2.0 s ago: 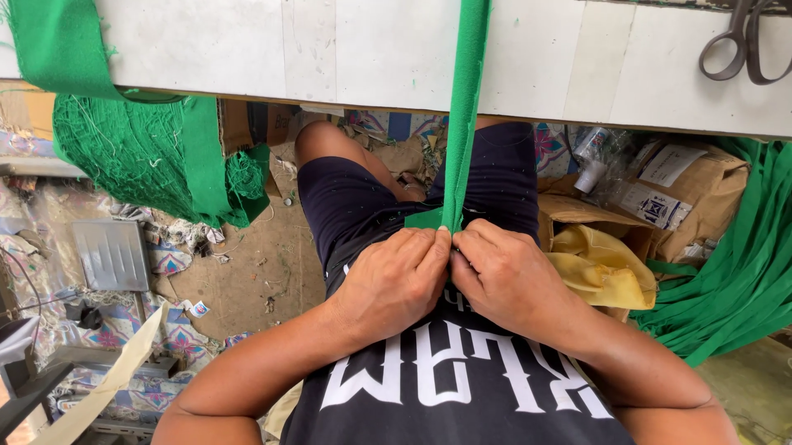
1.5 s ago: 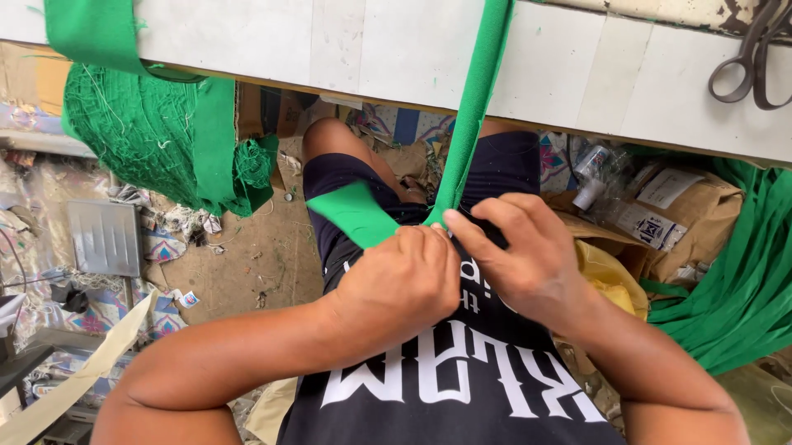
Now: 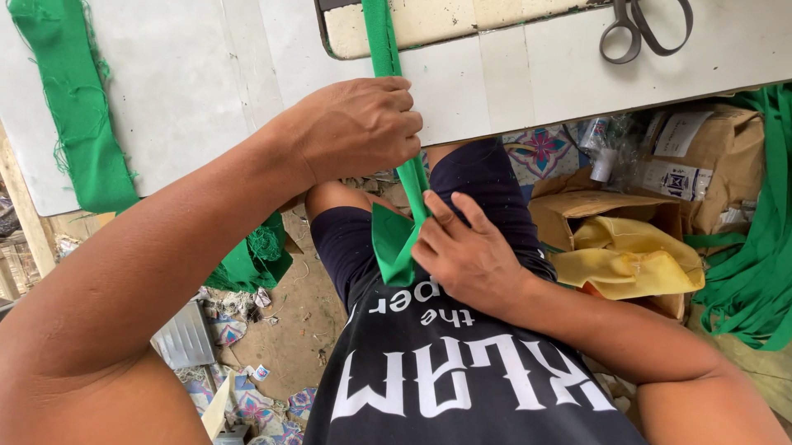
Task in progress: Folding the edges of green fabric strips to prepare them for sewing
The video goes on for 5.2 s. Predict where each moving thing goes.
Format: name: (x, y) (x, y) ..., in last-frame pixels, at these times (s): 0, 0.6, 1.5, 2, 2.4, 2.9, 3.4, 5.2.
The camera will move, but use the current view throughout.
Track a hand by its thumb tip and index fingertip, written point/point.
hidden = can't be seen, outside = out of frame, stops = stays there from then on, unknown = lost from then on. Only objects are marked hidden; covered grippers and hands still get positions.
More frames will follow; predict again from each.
folded green fabric strip: (408, 171) (404, 169) (402, 130) (404, 127) (399, 125) (397, 127) (389, 145) (380, 100)
left hand: (405, 127)/(388, 144) (408, 135)/(393, 142) (381, 44)/(388, 47) (382, 34)/(380, 44) (386, 18)/(375, 41) (393, 90)/(387, 45) (394, 113)/(391, 83) unknown
right hand: (427, 239)/(427, 245) (428, 249)/(417, 243) (428, 237)/(416, 237) (428, 235)/(417, 240) (424, 235)/(412, 238) (417, 236)/(411, 235) (398, 242)/(394, 237) (389, 89)/(385, 86)

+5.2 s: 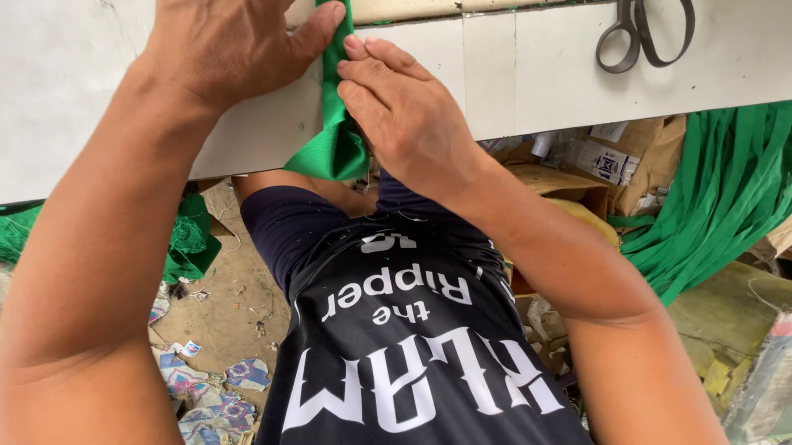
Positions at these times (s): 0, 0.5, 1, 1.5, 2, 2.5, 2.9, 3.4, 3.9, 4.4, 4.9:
folded green fabric strip: (335, 105) (324, 79) (307, 93) (349, 121) (369, 114) (361, 100) (352, 97) (354, 108) (348, 111) (341, 112) (335, 115)
right hand: (347, 92)/(342, 86) (339, 38)/(331, 36) (375, 43)/(384, 56) (386, 201)/(359, 207) (411, 186)/(399, 200) (397, 201)/(394, 203) (389, 212)/(384, 218) (392, 215)/(399, 224) (378, 228)/(387, 238) (370, 240)/(372, 239) (370, 250)/(363, 253)

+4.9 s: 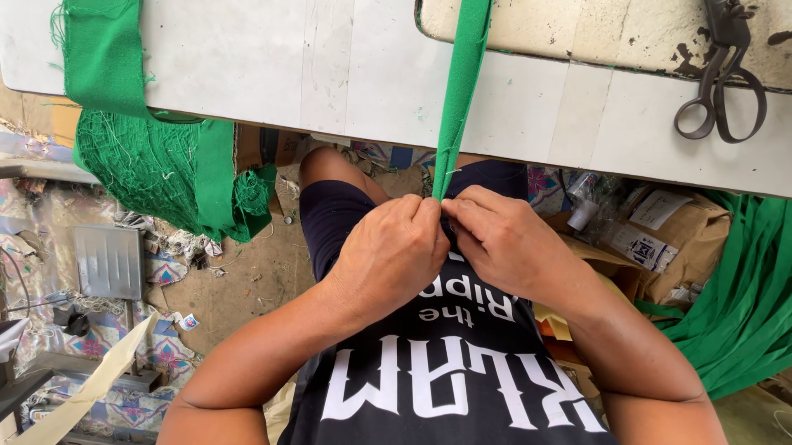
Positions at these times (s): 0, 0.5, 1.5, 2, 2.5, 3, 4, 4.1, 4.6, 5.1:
folded green fabric strip: (460, 99) (456, 101) (477, 71) (478, 71) (473, 77) (473, 84) (475, 86) (473, 86) (470, 84) (468, 93)
left hand: (437, 223)/(425, 227) (425, 222)/(425, 213) (470, 102)/(454, 114) (470, 90)/(450, 109) (462, 90)/(459, 101) (451, 45)/(482, 46) (472, 51)/(486, 5) (467, 58)/(482, 9) (462, 91)/(481, 39) (467, 79)/(468, 81)
right hand: (452, 221)/(445, 222) (461, 202)/(442, 188) (448, 194)/(448, 195) (454, 197)/(453, 198) (461, 194)/(457, 200) (466, 197)/(459, 204) (469, 204)/(457, 203) (468, 205)/(456, 205) (459, 205)/(450, 202) (460, 207)/(452, 205)

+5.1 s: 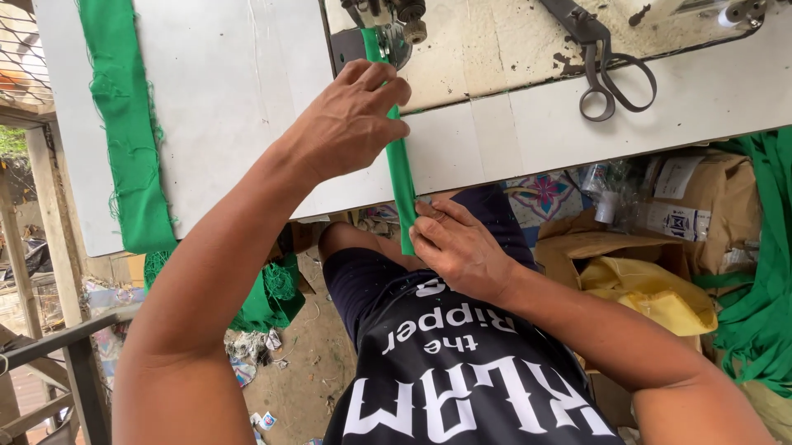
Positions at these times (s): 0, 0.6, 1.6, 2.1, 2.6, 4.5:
folded green fabric strip: (395, 145) (397, 147) (384, 127) (388, 114) (384, 96) (351, 19)
frayed flat green fabric strip: (126, 121) (126, 121) (126, 121) (126, 121) (126, 121) (117, 216)
left hand: (394, 134)/(395, 135) (413, 173)/(403, 119) unknown
right hand: (420, 233)/(414, 234) (416, 237)/(409, 232) (396, 159)/(393, 161) (399, 138)/(392, 136) (389, 99)/(392, 104) (399, 104)/(408, 105)

